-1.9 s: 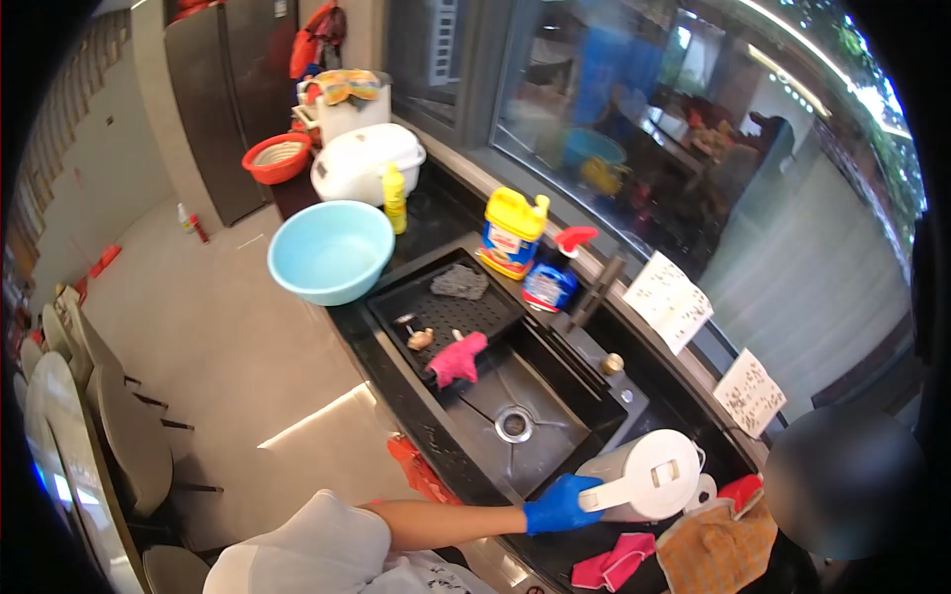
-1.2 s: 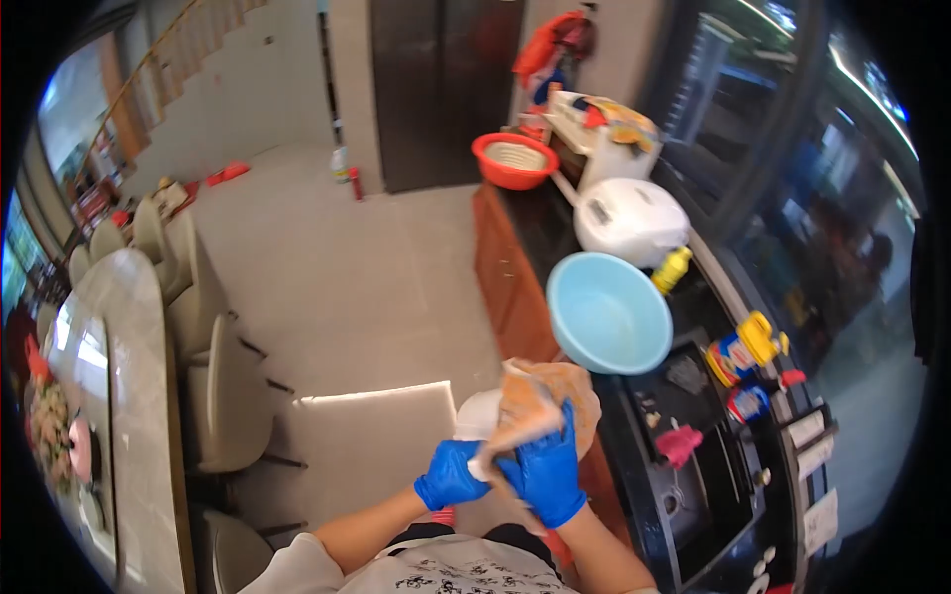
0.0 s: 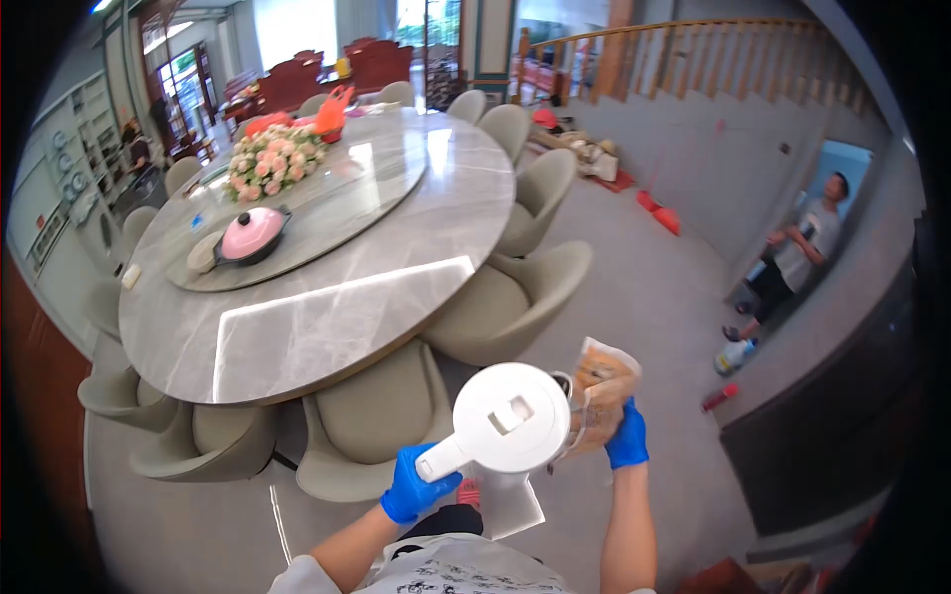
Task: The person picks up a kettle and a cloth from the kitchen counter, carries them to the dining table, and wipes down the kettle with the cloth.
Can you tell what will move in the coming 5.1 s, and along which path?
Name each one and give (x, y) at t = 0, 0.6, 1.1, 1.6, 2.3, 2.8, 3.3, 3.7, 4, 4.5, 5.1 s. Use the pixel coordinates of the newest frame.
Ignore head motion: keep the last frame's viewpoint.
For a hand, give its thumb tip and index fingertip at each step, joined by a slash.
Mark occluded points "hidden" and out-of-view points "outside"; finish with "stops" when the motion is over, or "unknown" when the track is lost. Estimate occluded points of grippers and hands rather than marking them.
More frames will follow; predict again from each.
white electric kettle: (502, 428) (399, 249) (383, 249) (385, 251) (379, 262) (371, 265) (374, 271) (372, 274) (371, 270) (356, 262) (369, 251)
tan cleaning cloth: (597, 401) (511, 328) (490, 328) (441, 311) (373, 308) (366, 304) (355, 297) (342, 295) (379, 320) (355, 314) (335, 309)
left hand: (459, 478)/(460, 460) (405, 281)/(400, 281) (392, 273)/(386, 272) (395, 273)/(389, 276) (389, 275)/(381, 274) (377, 275)/(368, 275) (370, 276)/(361, 274) (359, 276)/(352, 273) (347, 265)/(343, 257) (321, 230)/(326, 246) (352, 229)/(343, 239)
right hand: (619, 394)/(600, 388) (516, 291)/(507, 295) (492, 288)/(486, 289) (449, 278)/(446, 268) (394, 252)/(387, 251) (394, 247)/(389, 247) (395, 229)/(389, 227) (390, 228)/(381, 226) (394, 260)/(387, 261) (391, 238)/(384, 239) (379, 233)/(372, 232)

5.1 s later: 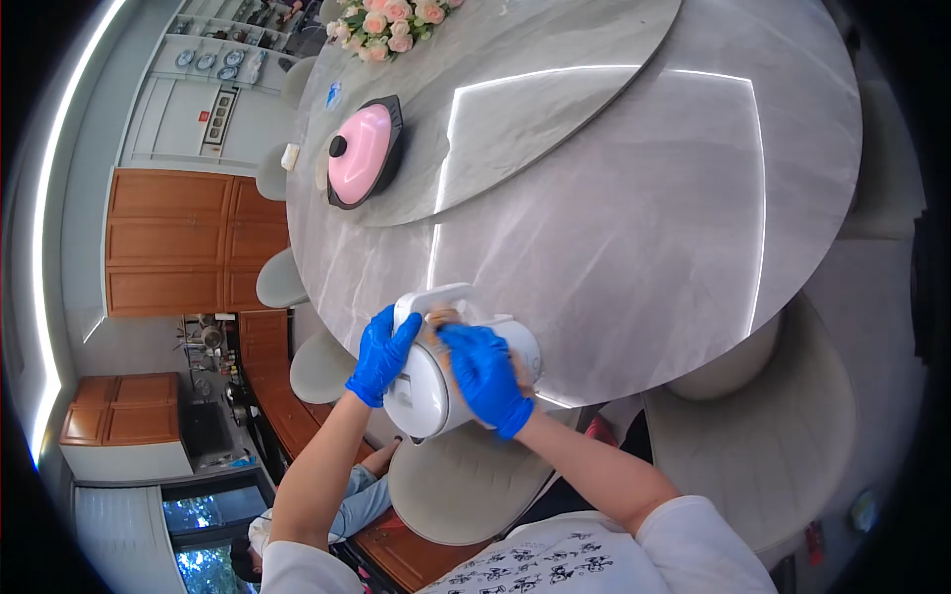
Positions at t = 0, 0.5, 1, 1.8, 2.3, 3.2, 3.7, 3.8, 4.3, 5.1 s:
tan cleaning cloth: (455, 333) (510, 338) (523, 360) (496, 324) (491, 334) (495, 334) (487, 313) (476, 316) (493, 327) (495, 344)
left hand: (416, 319)/(414, 316) (421, 323)/(411, 310) (419, 325)/(414, 314) (438, 344)/(415, 309) (446, 348)/(426, 317) (437, 335)/(419, 316) (435, 334)/(421, 316) (436, 335)/(422, 316) (431, 333)/(414, 313) (438, 340)/(424, 321)
right hand: (464, 347)/(458, 332) (491, 338)/(485, 329) (504, 328)/(498, 319) (480, 309)/(476, 287) (459, 304)/(447, 292) (483, 310)/(482, 287) (473, 310)/(475, 290) (458, 322)/(459, 300) (475, 321)/(482, 306) (490, 339)/(478, 328)

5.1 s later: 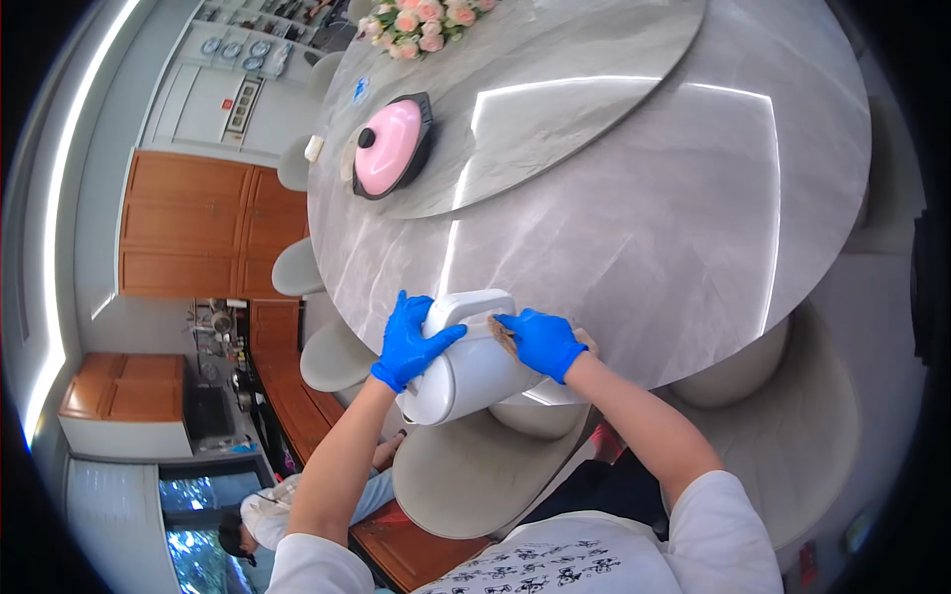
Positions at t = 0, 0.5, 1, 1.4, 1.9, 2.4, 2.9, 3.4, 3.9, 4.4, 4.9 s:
tan cleaning cloth: (514, 339) (521, 354) (529, 345) (532, 344) (535, 346) (532, 343) (552, 314) (555, 286) (548, 306) (554, 309) (502, 285)
left hand: (461, 329)/(447, 311) (460, 326)/(440, 306) (455, 321)/(436, 313) (455, 322)/(434, 313) (455, 321)/(436, 311) (454, 321)/(437, 310) (446, 306)/(431, 316) (400, 293)/(412, 309) (523, 304)/(527, 267) (457, 268)/(462, 252) (443, 307)/(449, 301)
right hand: (509, 334)/(498, 323) (515, 328)/(502, 312) (519, 315)/(519, 294) (515, 327)/(522, 316) (500, 316)/(506, 302) (505, 317)/(510, 308) (557, 346)/(558, 337) (575, 300)/(581, 297) (527, 292)/(533, 272) (531, 313)/(535, 278) (484, 298)/(491, 280)

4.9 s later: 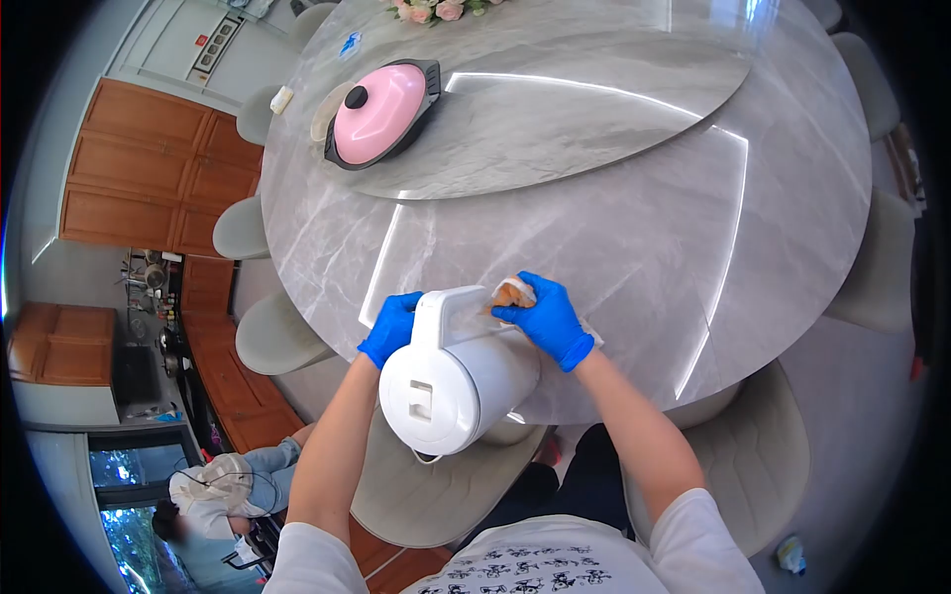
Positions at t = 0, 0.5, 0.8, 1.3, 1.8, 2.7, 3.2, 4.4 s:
white electric kettle: (453, 380) (450, 379) (452, 377) (454, 379) (455, 381) (455, 386) (447, 386) (472, 366)
tan cleaning cloth: (517, 300) (507, 307) (515, 320) (535, 323) (533, 327) (534, 328) (539, 333) (559, 354)
left hand: (436, 313)/(441, 305) (472, 319)/(476, 307) (474, 321)/(478, 312) (481, 331)/(484, 323) (484, 343)/(488, 336) (479, 342)/(485, 337) (464, 337)/(471, 335) (452, 326)/(449, 288)
right hand: (495, 313)/(503, 292) (497, 323)/(507, 299) (498, 327)/(502, 310) (502, 330)/(513, 320) (504, 328)/(516, 321) (493, 326)/(503, 319) (508, 331)/(522, 326) (539, 376)/(531, 356)

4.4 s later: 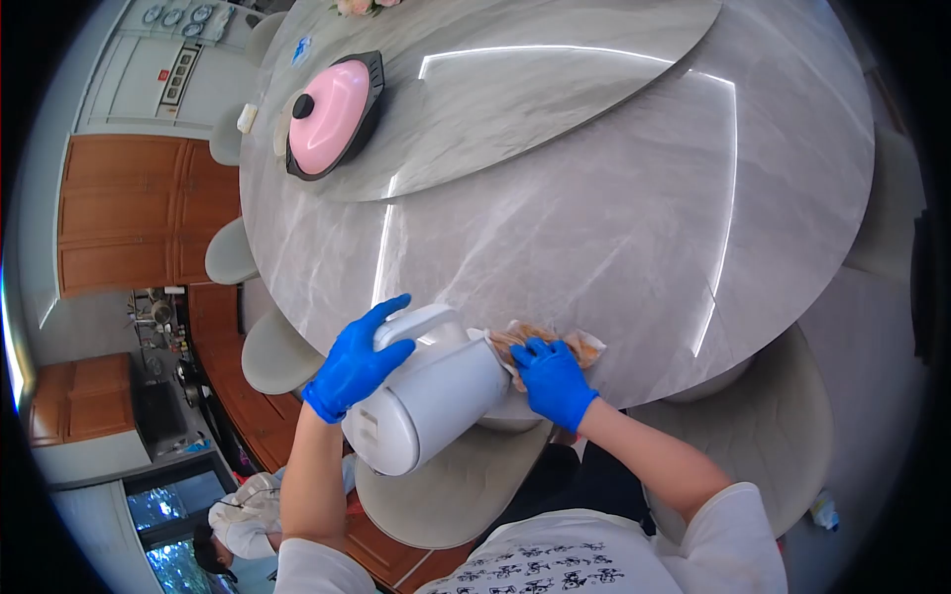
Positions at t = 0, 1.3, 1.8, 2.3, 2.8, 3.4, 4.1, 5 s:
white electric kettle: (425, 395) (422, 368) (422, 366) (437, 386) (441, 359) (427, 380) (406, 386) (444, 386)
tan cleaning cloth: (547, 347) (581, 382) (595, 388) (579, 426) (398, 453) (430, 449) (433, 414) (570, 358)
left hand: (411, 345)/(406, 302) (323, 321)/(352, 325) (349, 381)/(335, 345) (444, 460)/(418, 426) (451, 436)/(439, 410) (453, 448)/(438, 421) (434, 444)/(420, 422) (450, 442)/(437, 417)
right hand: (527, 374)/(516, 354) (601, 351)/(580, 339) (639, 350)/(601, 337) (628, 416)/(602, 381) (398, 457)/(372, 425) (455, 455)/(405, 434) (383, 367)/(369, 322) (563, 343)/(569, 313)

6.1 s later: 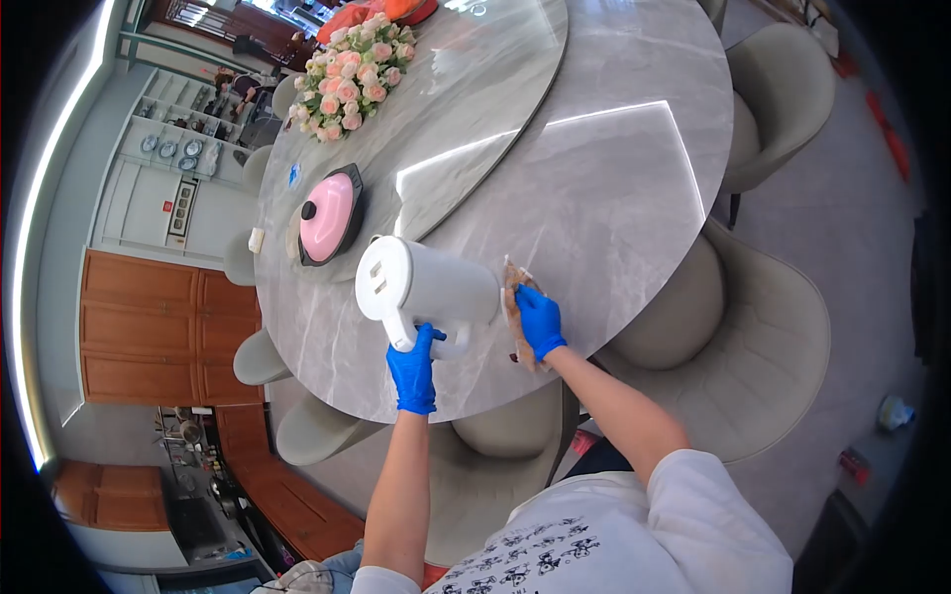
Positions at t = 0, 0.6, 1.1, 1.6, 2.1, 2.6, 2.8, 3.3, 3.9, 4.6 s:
white electric kettle: (425, 288) (411, 302) (408, 294) (404, 302) (400, 307) (394, 309) (396, 311) (394, 312) (404, 311) (402, 316)
tan cleaning cloth: (519, 306) (506, 311) (508, 313) (509, 325) (504, 322) (503, 325) (506, 326) (500, 327) (486, 336) (495, 340)
left hand: (428, 327)/(422, 321) (376, 313)/(380, 314) (375, 302)/(378, 302) (379, 310)/(381, 309) (378, 313)/(380, 312) (376, 321)/(379, 319) (375, 324)/(377, 322) (377, 324)/(380, 324) (377, 328)/(379, 327) (362, 323)/(365, 327)
right hand: (513, 299)/(511, 286) (473, 324)/(478, 279) (465, 339)/(471, 292) (456, 346)/(465, 291) (458, 352)/(460, 289) (446, 362)/(449, 291) (447, 360)/(446, 293) (458, 350)/(453, 305) (468, 329)/(470, 323) (497, 322)/(495, 311)

